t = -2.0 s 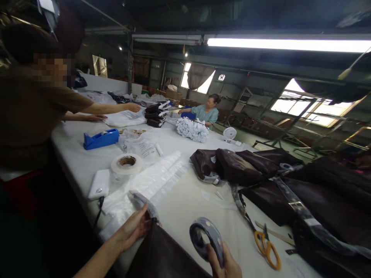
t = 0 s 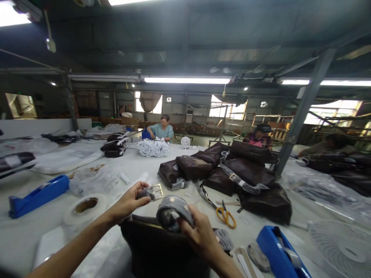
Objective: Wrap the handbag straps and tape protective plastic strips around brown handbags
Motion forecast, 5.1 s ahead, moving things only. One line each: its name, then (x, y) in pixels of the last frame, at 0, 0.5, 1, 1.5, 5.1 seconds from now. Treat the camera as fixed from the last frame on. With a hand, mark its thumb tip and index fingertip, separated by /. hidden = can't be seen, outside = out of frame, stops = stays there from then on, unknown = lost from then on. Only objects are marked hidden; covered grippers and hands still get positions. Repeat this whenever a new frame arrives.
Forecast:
coiled plastic-wrapped strap: (174, 214) (163, 211) (155, 223) (136, 237) (158, 232)
brown handbag with studded strap: (165, 249) (158, 245) (143, 249) (135, 255) (188, 272)
left hand: (153, 196)/(152, 187) (139, 201)/(135, 206) (125, 193)/(121, 204) (121, 216)/(114, 225) unknown
right hand: (179, 216)/(182, 219) (169, 217)/(170, 215) (160, 228)/(163, 226) (147, 240)/(150, 233) (157, 236)/(160, 233)

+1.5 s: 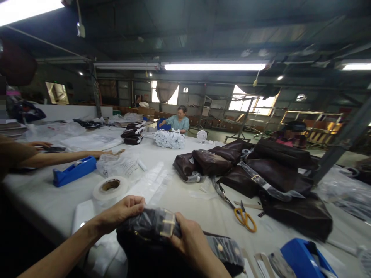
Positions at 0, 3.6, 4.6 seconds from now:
coiled plastic-wrapped strap: (158, 227) (180, 228) (166, 252)
brown handbag with studded strap: (168, 255) (207, 277) outside
right hand: (169, 233)/(171, 226) (180, 231)/(182, 228) (174, 256)/(173, 233)

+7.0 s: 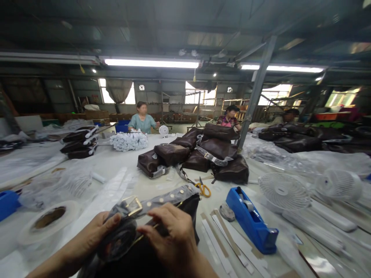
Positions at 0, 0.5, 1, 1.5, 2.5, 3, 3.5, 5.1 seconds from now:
coiled plastic-wrapped strap: (119, 239) (119, 245) (117, 245) (118, 248) (116, 249) (119, 244) (120, 240) (129, 237)
brown handbag with studded strap: (154, 239) (152, 247) (145, 242) (141, 245) (139, 245) (136, 247) (141, 248) (148, 243)
left hand: (126, 213)/(122, 237) (125, 220)/(137, 223) (127, 220)/(130, 234) (117, 219)/(131, 235) (120, 214)/(125, 237) (122, 214)/(126, 230) (118, 228)/(118, 228) (122, 223)/(124, 224)
right hand: (137, 230)/(142, 214) (134, 245)/(133, 196) (130, 251)/(129, 193) (121, 240)/(111, 220) (126, 237)/(122, 221) (128, 224)/(120, 220) (132, 228)/(123, 224) (130, 241)/(127, 225)

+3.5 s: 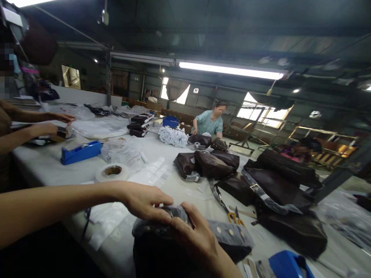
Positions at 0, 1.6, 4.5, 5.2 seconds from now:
coiled plastic-wrapped strap: (165, 232) (168, 232) (172, 210) (174, 230)
brown handbag with studded strap: (183, 255) (183, 250) (188, 236) (199, 239)
brown and white paper strip: hidden outside (246, 266) (182, 207)
left hand: (170, 221)/(165, 219) (166, 215)/(164, 215) (171, 196)/(170, 199) (181, 212)/(178, 200)
right hand: (175, 226)/(169, 218) (168, 236)/(169, 220) (250, 277)/outside (183, 219)/(174, 224)

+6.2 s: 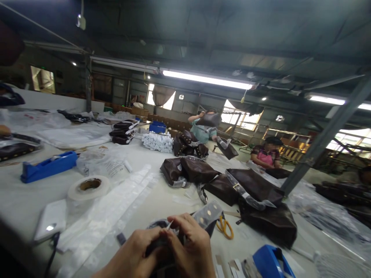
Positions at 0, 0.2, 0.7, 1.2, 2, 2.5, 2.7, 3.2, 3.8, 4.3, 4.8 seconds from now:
coiled plastic-wrapped strap: (159, 246) (160, 243) (162, 240) (153, 235) (148, 232) (147, 239) (148, 238) (146, 239) hidden hidden hidden
brown handbag with studded strap: (177, 251) (177, 246) (178, 245) (172, 247) (173, 237) (173, 240) (172, 242) (170, 244) (162, 266) (164, 254) (165, 243)
brown and white paper strip: (169, 228) (168, 225) (166, 211) (152, 211) (149, 203) (147, 206) (150, 207) (151, 220) (154, 227) (154, 230) (154, 222)
brown and white paper strip: hidden hidden hidden (238, 213) (241, 259) (241, 259) (241, 259) (241, 259) (241, 259) hidden hidden
left hand: (167, 247)/(173, 250) (169, 245)/(172, 250) (167, 232)/(166, 236) (159, 222)/(160, 219) (156, 215)/(162, 210) (156, 220)/(163, 215) (155, 220)/(162, 214) (156, 220)/(158, 221) (158, 230)/(157, 236) (155, 241)/(160, 242) (158, 231)/(160, 236)
right hand: (167, 228)/(165, 221) (169, 226)/(164, 216) (178, 212)/(174, 205) (263, 218)/(268, 215) (168, 240)/(168, 234) (160, 236)/(157, 228) (160, 237)/(154, 226) unknown

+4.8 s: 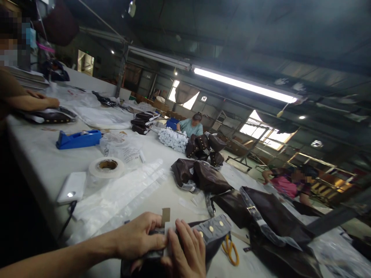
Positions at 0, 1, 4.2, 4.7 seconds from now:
brown handbag with studded strap: (177, 255) (178, 264) hidden hidden
left hand: (171, 240)/(171, 244) (159, 249)/(168, 248) unknown
right hand: (170, 250)/(169, 231) (153, 274)/(162, 239) outside outside

